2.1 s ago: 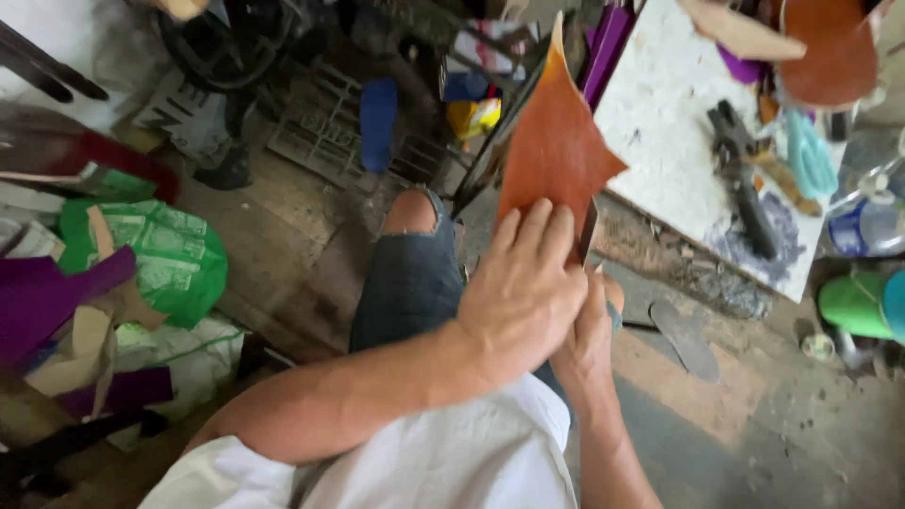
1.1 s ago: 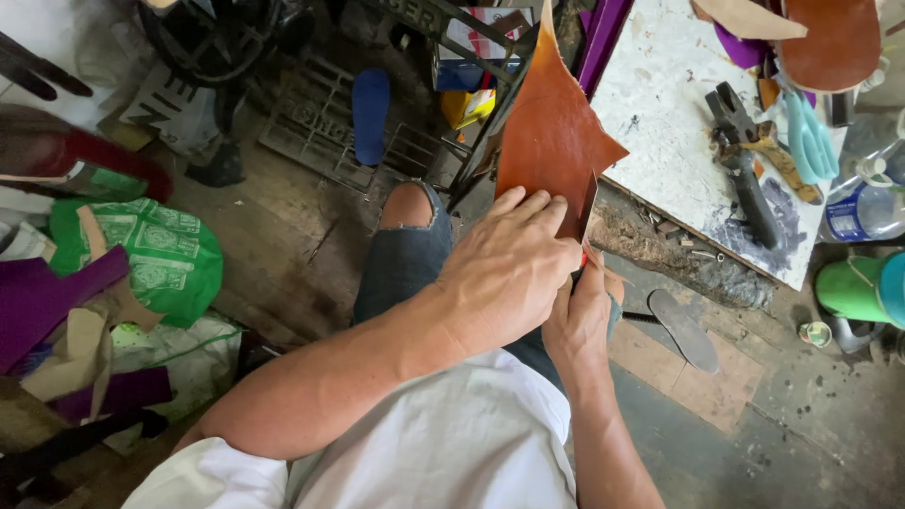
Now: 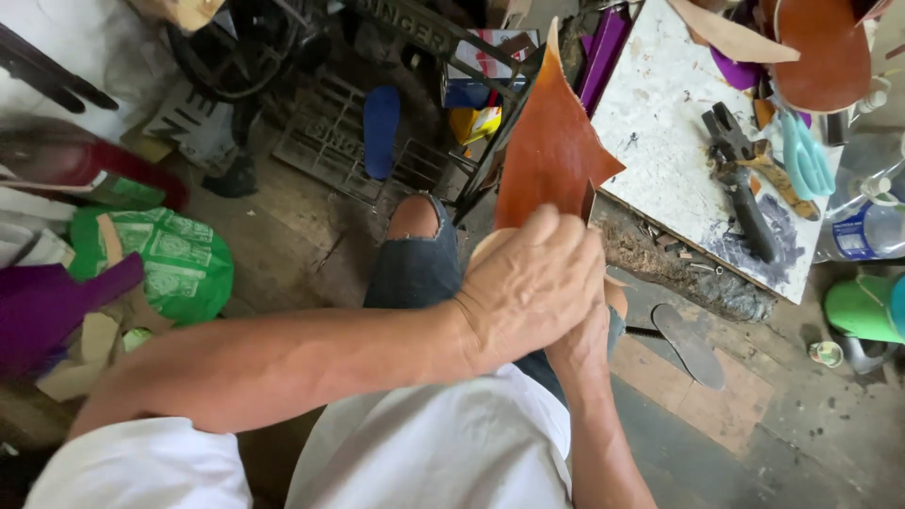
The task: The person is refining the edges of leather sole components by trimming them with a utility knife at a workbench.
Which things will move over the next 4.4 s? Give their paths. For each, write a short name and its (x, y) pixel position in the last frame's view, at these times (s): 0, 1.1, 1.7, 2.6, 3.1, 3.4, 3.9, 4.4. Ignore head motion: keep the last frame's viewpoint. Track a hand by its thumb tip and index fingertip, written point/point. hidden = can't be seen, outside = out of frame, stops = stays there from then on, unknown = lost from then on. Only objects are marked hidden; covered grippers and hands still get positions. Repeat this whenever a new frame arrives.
brown leather sole piece: (549, 173) (536, 197) (537, 192) (530, 196) (540, 193) stops
red and black utility knife: (590, 212) (582, 242) (583, 237) (576, 221) (587, 235) (586, 239) (585, 251) (587, 239)
left hand: (545, 247)/(571, 254) (570, 281)/(567, 273) (562, 283)/(568, 281) (547, 273)/(548, 267) (561, 269)/(557, 266) (563, 269)/(559, 263) (566, 271)/(554, 275) (560, 270)/(555, 273)
right hand: (562, 274)/(564, 268) (560, 293)/(576, 266) (543, 276)/(568, 255) (552, 278)/(563, 286) (557, 278)/(560, 286) (562, 290)/(561, 283) (569, 313)/(569, 308) (550, 293)/(563, 272)

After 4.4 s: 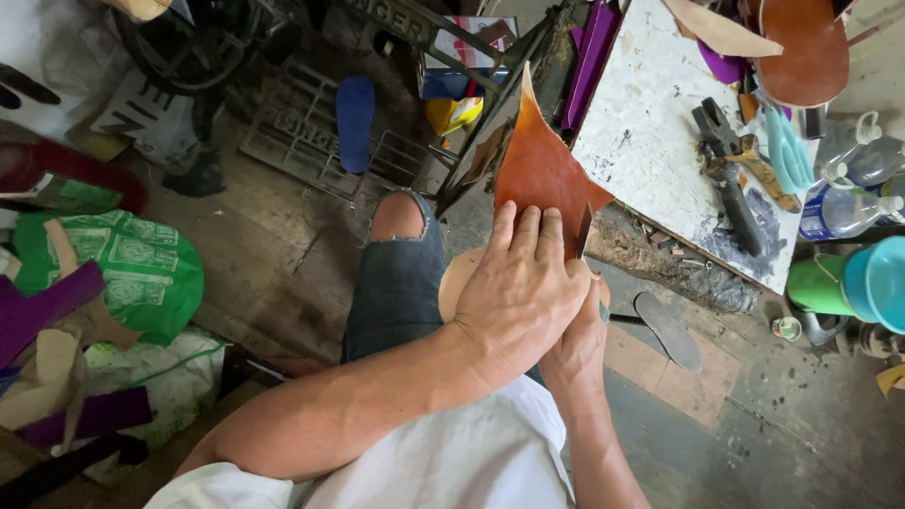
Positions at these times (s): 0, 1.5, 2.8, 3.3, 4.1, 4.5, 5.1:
brown leather sole piece: (540, 189) (537, 190) (540, 212) (526, 213) (528, 210) stops
right hand: (548, 294)/(559, 271) (541, 279)/(566, 278) (564, 297)/(560, 287) (541, 319)/(566, 291) (549, 301)/(560, 298) (561, 284)/(575, 277) (577, 276)/(579, 267)

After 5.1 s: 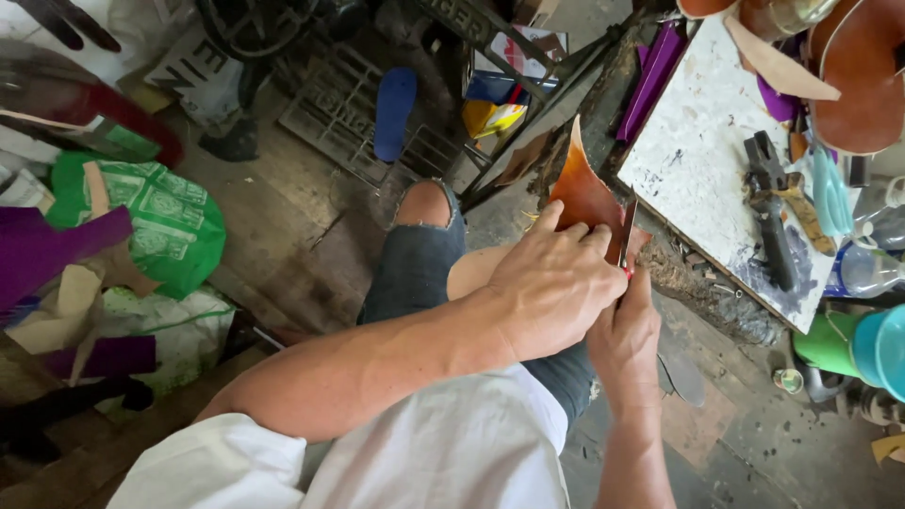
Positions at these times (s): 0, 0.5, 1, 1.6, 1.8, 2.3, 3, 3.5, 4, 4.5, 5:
brown leather sole piece: (580, 209) (580, 200) (581, 201) (580, 200) (579, 200) (478, 245) (505, 246) (498, 250) (499, 245) (497, 241) (495, 237)
red and black utility knife: (625, 263) (613, 283) (613, 279) (614, 276) (609, 295) (621, 259) (606, 291) (605, 290) (611, 275) (613, 295) (626, 284)
left hand: (601, 291)/(601, 290) (599, 288)/(589, 279) (588, 285)/(591, 288) (566, 277)/(582, 281) (563, 280)/(578, 285) (606, 275)/(618, 273) (611, 266)/(618, 245) (603, 262)/(613, 243) (602, 267)/(616, 245) (597, 265)/(613, 246) (594, 266)/(612, 249)
right hand: (611, 283)/(611, 276) (599, 299)/(597, 297) (594, 286)/(601, 297) (594, 278)/(603, 295) (589, 297)/(596, 312) (605, 291)/(600, 279) (585, 298)/(583, 294) (592, 295)/(591, 304) (596, 308)/(599, 306) (596, 303)/(602, 307) (597, 282)/(613, 283)

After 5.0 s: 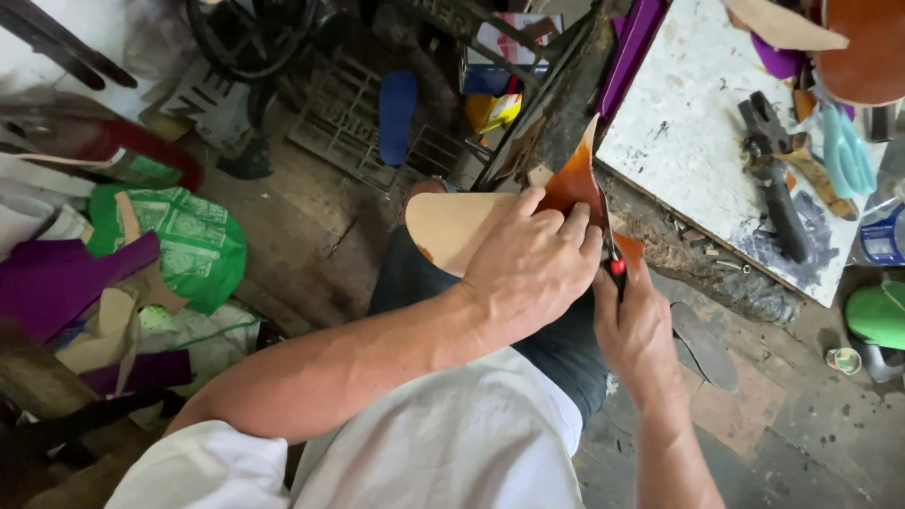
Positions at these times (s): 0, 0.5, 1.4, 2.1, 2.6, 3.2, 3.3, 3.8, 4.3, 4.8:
brown leather sole piece: (475, 229) (473, 208) (473, 214) (470, 206) (469, 202) (467, 196) (467, 195) (471, 221) stops
red and black utility knife: (617, 266) (596, 279) (608, 263) (610, 268) (614, 263) (619, 256) (619, 250) (592, 274) (586, 287) (607, 267)
left hand: (578, 250)/(596, 231) (574, 245)/(567, 249) (569, 249)/(591, 215) (568, 243)/(584, 217) (556, 247)/(584, 223) (552, 245)/(582, 219) (549, 244)/(582, 221) (573, 242)/(582, 209) (570, 254)/(574, 218) (571, 249)/(576, 218)
right hand: (585, 266)/(604, 266) (582, 279)/(581, 262) (593, 267)/(611, 237) (585, 268)/(601, 257) (587, 270)/(602, 278) (587, 266)/(601, 278) (592, 263)/(611, 278) (562, 271)/(567, 283) (566, 289)/(589, 259) (576, 275)/(582, 283)

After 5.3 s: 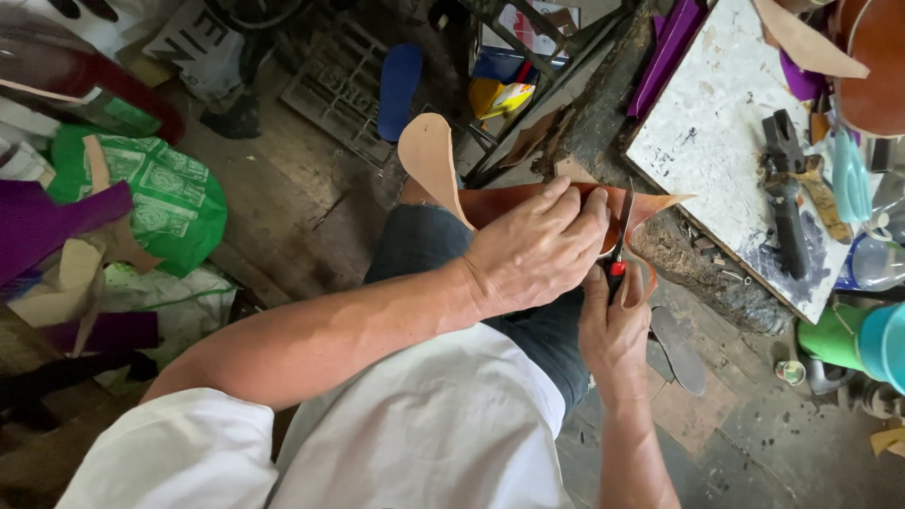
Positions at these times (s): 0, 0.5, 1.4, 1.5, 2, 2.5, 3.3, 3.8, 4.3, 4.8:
brown leather sole piece: (489, 205) (485, 191) (491, 189) (487, 191) (484, 189) (482, 187) (482, 173) (476, 169) (482, 154) (614, 173)
red and black utility knife: (617, 267) (620, 253) (593, 267) (591, 270) (598, 268) (604, 268) (608, 263) (602, 262) (601, 246) (602, 344)
left hand: (589, 247)/(592, 222) (586, 247)/(588, 226) (595, 245)/(609, 221) (593, 244)/(606, 218) (590, 245)/(602, 224) (591, 247)/(601, 228) (585, 242)/(601, 226) (585, 235)/(597, 226) (573, 240)/(583, 231) (698, 207)/(722, 184)
right hand: (588, 262)/(603, 270) (581, 248)/(597, 244) (578, 264)/(565, 266) (574, 269)/(563, 271) (570, 262)/(562, 286) (578, 263)/(573, 293) (585, 266)/(584, 288) (582, 265)/(593, 268) (579, 244)/(587, 265) (640, 349)/(563, 337)

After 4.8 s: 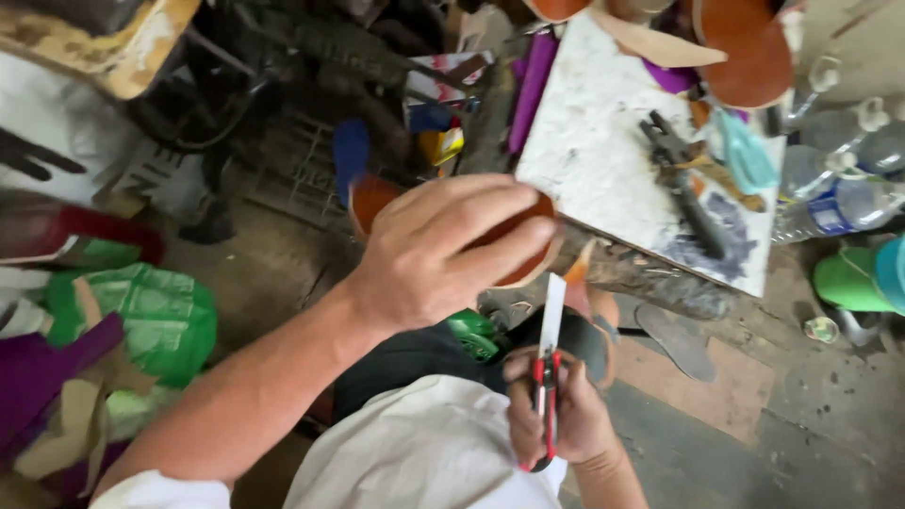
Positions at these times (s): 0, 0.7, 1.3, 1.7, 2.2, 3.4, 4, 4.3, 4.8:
brown leather sole piece: (460, 226) (620, 143) (596, 140) (624, 139) (598, 123) (635, 142) (596, 160) (597, 161) (670, 200)
red and black utility knife: (546, 370) (709, 52) (741, 36) stops
brown leather sole piece: (557, 7) (557, 7) (557, 7) (557, 7) (557, 7) (557, 7) outside outside (499, 83)
left hand: (550, 235)/(546, 217) (596, 126)/(621, 116) (535, 29)/(546, 14) (525, 37)/(540, 18) (515, 65)/(526, 64) (570, 6)/(550, 51) outside outside outside
right hand: (579, 367)/(507, 372) (685, 91)/(710, 78) (653, 203)/(646, 204) (722, 183)/(697, 200) (669, 208)/(652, 224) (736, 192)/(734, 238) (705, 206)/(706, 233) (705, 207)/(709, 225) (773, 188)/(779, 191)

